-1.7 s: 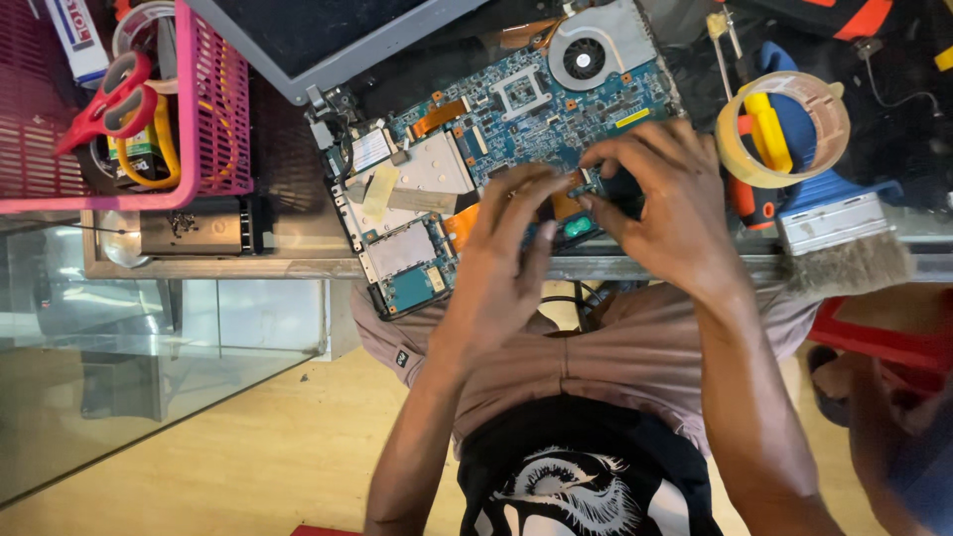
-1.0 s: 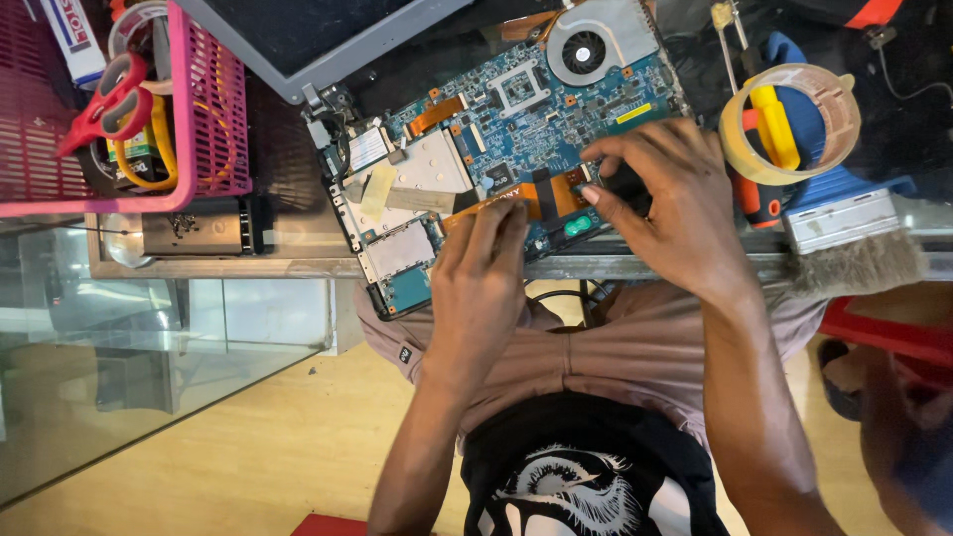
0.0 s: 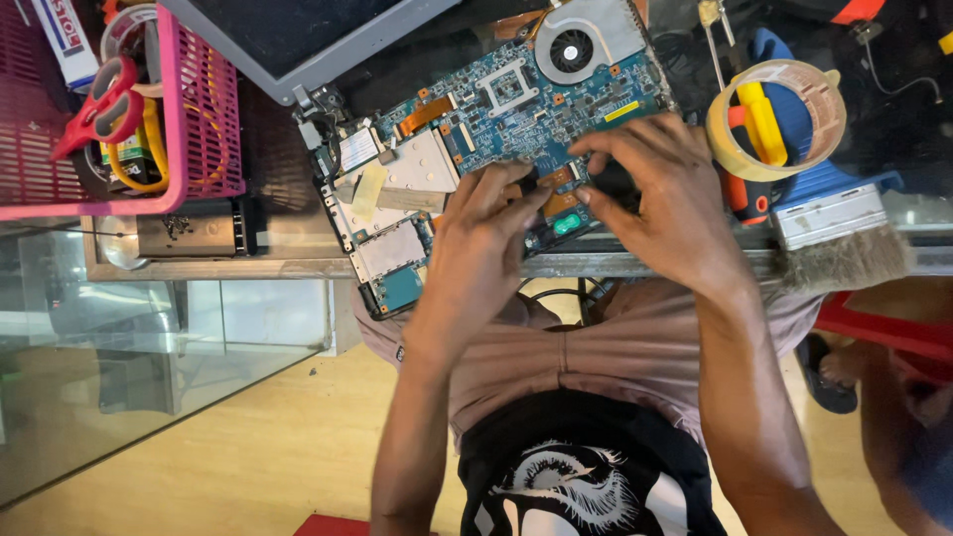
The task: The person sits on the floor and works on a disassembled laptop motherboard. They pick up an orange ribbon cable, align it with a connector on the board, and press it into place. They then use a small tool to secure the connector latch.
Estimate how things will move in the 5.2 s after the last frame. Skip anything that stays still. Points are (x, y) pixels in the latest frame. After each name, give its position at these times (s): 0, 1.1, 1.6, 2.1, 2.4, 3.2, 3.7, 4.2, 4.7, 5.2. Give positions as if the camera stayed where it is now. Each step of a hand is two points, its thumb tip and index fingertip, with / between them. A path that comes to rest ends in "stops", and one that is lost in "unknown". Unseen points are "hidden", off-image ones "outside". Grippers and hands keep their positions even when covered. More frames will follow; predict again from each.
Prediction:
orange Sony ribbon cable: (514, 201) (503, 209) (502, 209) (505, 206) (503, 206) (490, 212) (492, 210) (499, 210) stops
left hand: (513, 227)/(549, 185) (458, 207)/(528, 194) (471, 208)/(525, 195) (552, 231)/(542, 168) (555, 218)/(539, 170) (578, 207)/(567, 190) (577, 211)/(570, 191) (554, 199)/(564, 180) (569, 208)/(566, 191) (566, 206)/(549, 178)
right hand: (574, 191)/(572, 155) (565, 197)/(570, 150) (572, 190)/(571, 149) (600, 187)/(574, 151) (591, 197)/(580, 169) (605, 186)/(588, 170) (612, 178)/(594, 170) stops

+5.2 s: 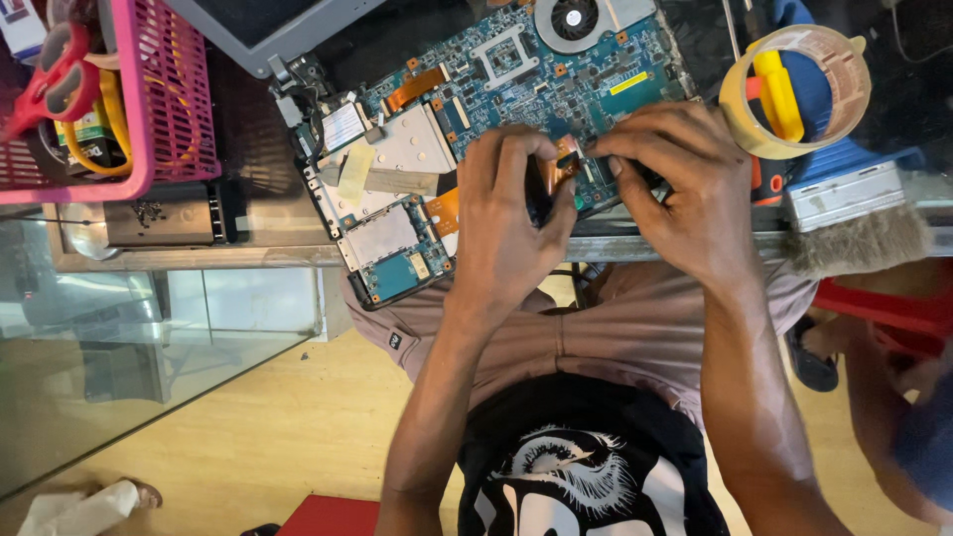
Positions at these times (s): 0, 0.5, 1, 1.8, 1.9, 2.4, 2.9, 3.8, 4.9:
left hand: (569, 188)/(552, 157) (558, 178)/(539, 154) (542, 165)/(512, 139) (560, 185)/(551, 157) (567, 193)/(557, 167) (566, 190)/(561, 175) (573, 191)/(565, 151) (566, 190)/(539, 160) (565, 205)/(543, 152)
right hand: (617, 153)/(596, 148) (602, 157)/(588, 135) (576, 149)/(582, 131) (599, 139)/(587, 142) (598, 137)/(587, 141) (598, 140)/(587, 142) stops

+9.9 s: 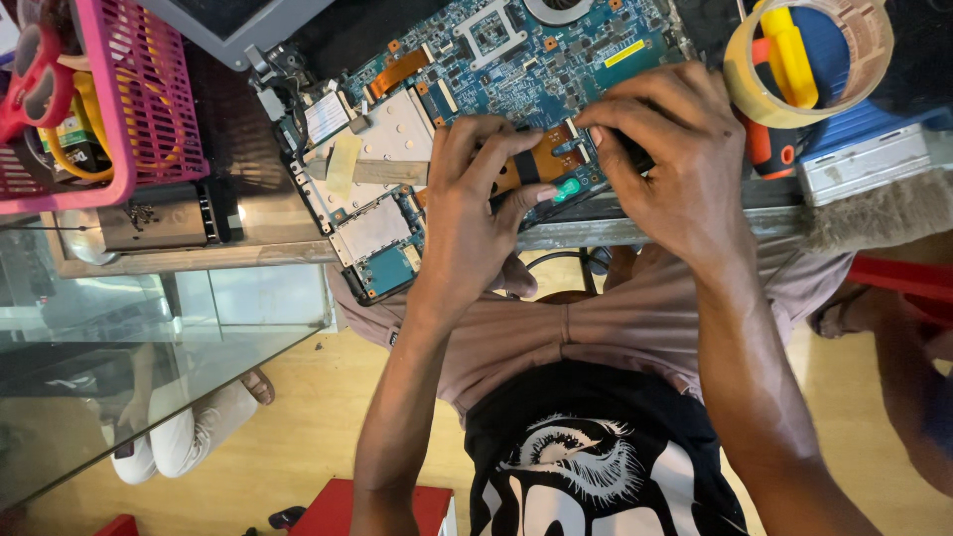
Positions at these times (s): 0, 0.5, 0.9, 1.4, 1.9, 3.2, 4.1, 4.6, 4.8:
orange Sony ribbon cable: (505, 174) (506, 172) (499, 173) (496, 174) (489, 173) (486, 173) (494, 174) stops
left hand: (556, 185)/(536, 136) (554, 179)/(540, 136) (554, 180)/(538, 130) (558, 174)/(551, 134) (569, 206)/(564, 167) (572, 152)/(560, 128) (573, 158)/(568, 150) (568, 191)/(568, 169) (585, 213)/(571, 178)

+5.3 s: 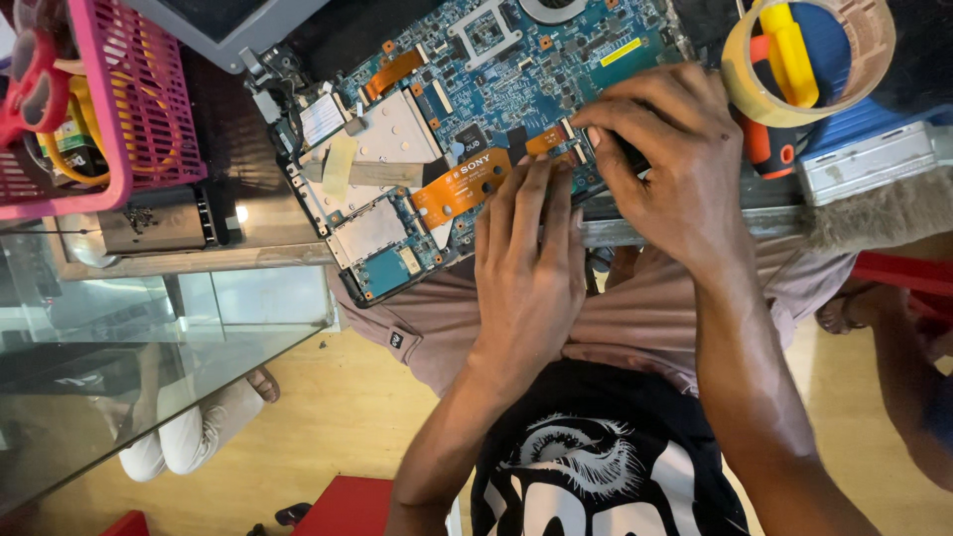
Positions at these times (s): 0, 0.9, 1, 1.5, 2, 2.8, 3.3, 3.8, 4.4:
left hand: (574, 211)/(563, 164) (571, 199)/(545, 134) (560, 197)/(540, 130) (552, 190)/(558, 166) (555, 194)/(560, 164) (572, 166)/(562, 146) (569, 158)/(567, 147) (549, 177)/(542, 138) (549, 180)/(549, 145)
right hand: (592, 119)/(577, 118) (596, 132)/(566, 129) (590, 140)/(568, 140) (583, 134)/(551, 136) (596, 125)/(563, 128) (597, 135)/(582, 119) (599, 130)/(589, 122) (598, 124)/(578, 122) (596, 124)/(576, 121)

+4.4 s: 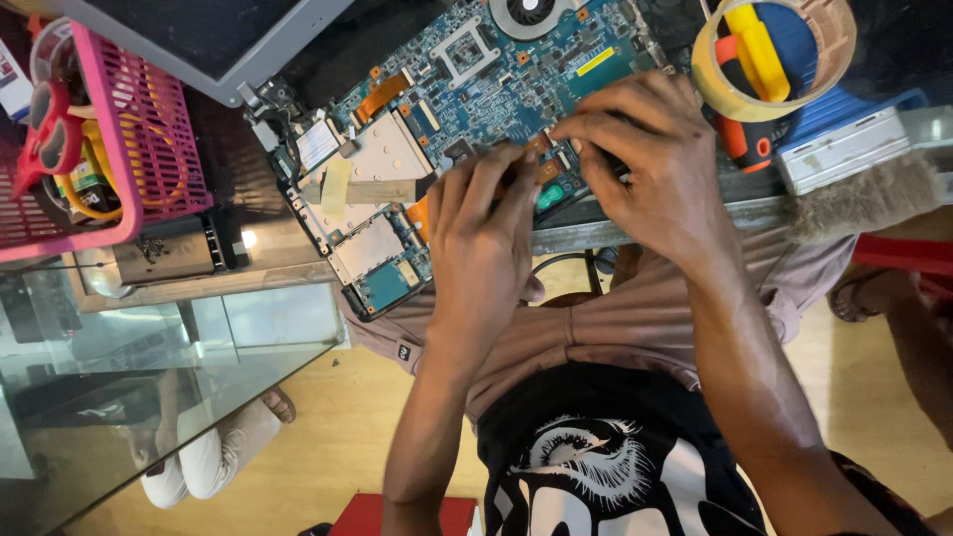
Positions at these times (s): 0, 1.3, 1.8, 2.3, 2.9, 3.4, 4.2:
left hand: (535, 188)/(532, 155) (571, 201)/(541, 156) (537, 169)/(539, 130) (553, 166)/(539, 149) (475, 202)/(473, 178) (509, 199)/(501, 170) (515, 166)/(512, 153)

